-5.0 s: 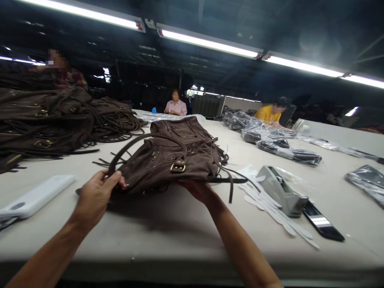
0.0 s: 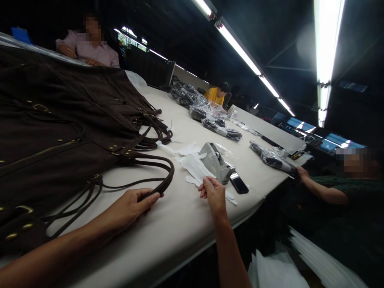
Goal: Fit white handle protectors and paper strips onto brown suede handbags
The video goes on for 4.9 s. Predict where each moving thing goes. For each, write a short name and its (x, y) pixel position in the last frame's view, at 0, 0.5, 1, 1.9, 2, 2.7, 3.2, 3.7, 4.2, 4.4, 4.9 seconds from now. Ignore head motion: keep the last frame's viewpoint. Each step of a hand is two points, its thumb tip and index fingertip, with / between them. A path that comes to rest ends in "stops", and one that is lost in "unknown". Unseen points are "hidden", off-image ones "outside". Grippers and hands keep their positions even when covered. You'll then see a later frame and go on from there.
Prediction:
brown suede handbag: (45, 156) (27, 163) (24, 163) (15, 157) (17, 157) (20, 159) (26, 158) stops
white handle protector strip: (197, 170) (194, 167) (186, 174) (153, 172) (160, 173) (159, 174) (150, 188) (150, 190) (151, 192) (152, 191) (155, 193)
left hand: (164, 192)/(162, 200) (157, 178)/(158, 187) (153, 175)/(157, 183) (162, 188)/(164, 180) (162, 189)/(165, 180) (159, 185)/(157, 200) (155, 188)/(153, 186) (153, 185)/(151, 190) (154, 186)/(152, 192) (151, 190)/(153, 194) (156, 187)/(153, 181)
right hand: (204, 177)/(201, 180) (202, 173)/(200, 173) (195, 181)/(194, 183) (171, 186)/(170, 185) (173, 186)/(172, 184) (163, 177)/(161, 181) (152, 190)/(156, 192) (149, 193)/(158, 198) (150, 195)/(156, 194) (148, 196)/(157, 197) (153, 191)/(157, 191)

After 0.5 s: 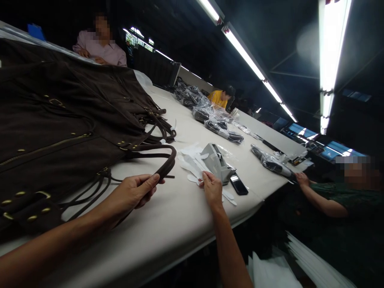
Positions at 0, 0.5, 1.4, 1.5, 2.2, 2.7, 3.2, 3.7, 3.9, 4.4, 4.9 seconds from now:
brown suede handbag: (51, 152) (49, 152) (42, 146) (44, 146) (49, 148) (51, 148) (50, 148) (55, 149) (52, 149) (52, 149) (43, 150)
white handle protector strip: (197, 166) (189, 172) (159, 168) (165, 169) (166, 170) (156, 184) (155, 185) (157, 187) (158, 186) (161, 189) (159, 190)
left hand: (163, 174)/(163, 183) (159, 170)/(162, 179) (168, 183)/(169, 177) (169, 184)/(169, 177) (166, 180)/(162, 195) (161, 183)/(158, 182) (159, 181)/(157, 185) (160, 181)/(158, 187) (158, 184)/(159, 189) (162, 182)/(159, 177) (150, 191)/(164, 190)
right hand: (205, 172)/(202, 173) (198, 180)/(196, 181) (176, 182)/(174, 182) (177, 182)/(176, 180) (169, 173)/(167, 177) (158, 185)/(161, 187) (154, 188)/(162, 193) (156, 189)/(161, 189) (154, 190)/(162, 192) (159, 186)/(162, 187) (155, 189)/(161, 190)

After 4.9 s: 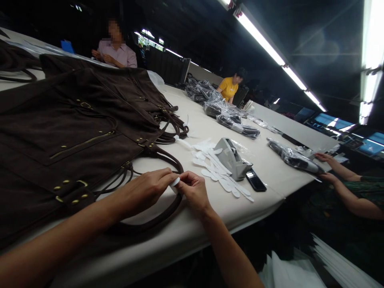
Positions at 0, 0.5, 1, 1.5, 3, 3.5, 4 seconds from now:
brown suede handbag: (78, 144) (78, 143) (86, 145) (102, 145) (57, 183) (27, 175) (53, 14)
white handle protector strip: (175, 182) (172, 181) (177, 185) (185, 177) hidden hidden (183, 117)
left hand: (167, 183)/(179, 183) (170, 180)/(170, 186) (175, 183)/(173, 188) (180, 167)/(177, 167) unknown
right hand: (172, 182)/(177, 183) (173, 180)/(176, 180) (179, 178)/(181, 193) (195, 178)/(194, 195) (208, 189)/(204, 187) (189, 173)/(188, 170) (187, 76)/(185, 84)

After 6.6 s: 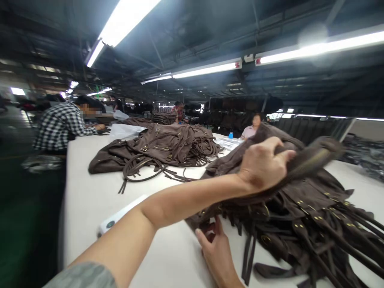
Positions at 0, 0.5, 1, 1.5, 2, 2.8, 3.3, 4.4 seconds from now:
brown suede handbag: (252, 176) (275, 226) (257, 249) outside hidden outside outside hidden
left hand: (290, 152)/(283, 155) (288, 261)/(278, 254) (244, 286)/(250, 266) outside unknown

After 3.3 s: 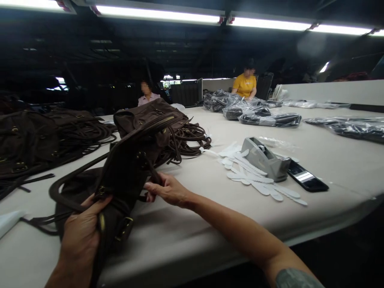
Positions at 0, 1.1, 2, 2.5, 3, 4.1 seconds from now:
brown suede handbag: (123, 176) (144, 169) (139, 165) (136, 163) (111, 176) (111, 185)
white handle protector strip: hidden hidden (239, 174) (230, 169) (171, 200) (154, 229)
left hand: (112, 193)/(104, 185) (204, 227)/(211, 217) unknown
right hand: (143, 184)/(147, 185) (210, 187)/(207, 184) (242, 178)/(241, 173) (234, 173)/(234, 178) (176, 211)/(177, 215) (159, 257)/(160, 250)

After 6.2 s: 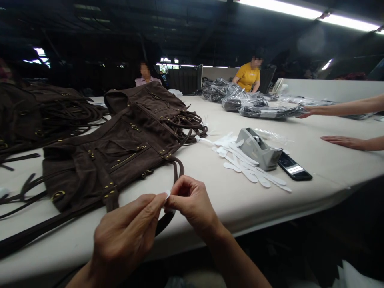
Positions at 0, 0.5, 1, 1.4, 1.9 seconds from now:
white handle protector strip: (167, 197) (162, 203) (165, 200) (167, 211) (169, 218)
left hand: (156, 207)/(168, 199) (158, 207)/(163, 201) (156, 212)/(164, 201) (163, 215)/(159, 205) (165, 217)/(157, 231)
right hand: (157, 203)/(172, 198) (161, 203)/(155, 203) (155, 202)/(165, 206) (162, 213)/(162, 212) (179, 211)/(173, 216)

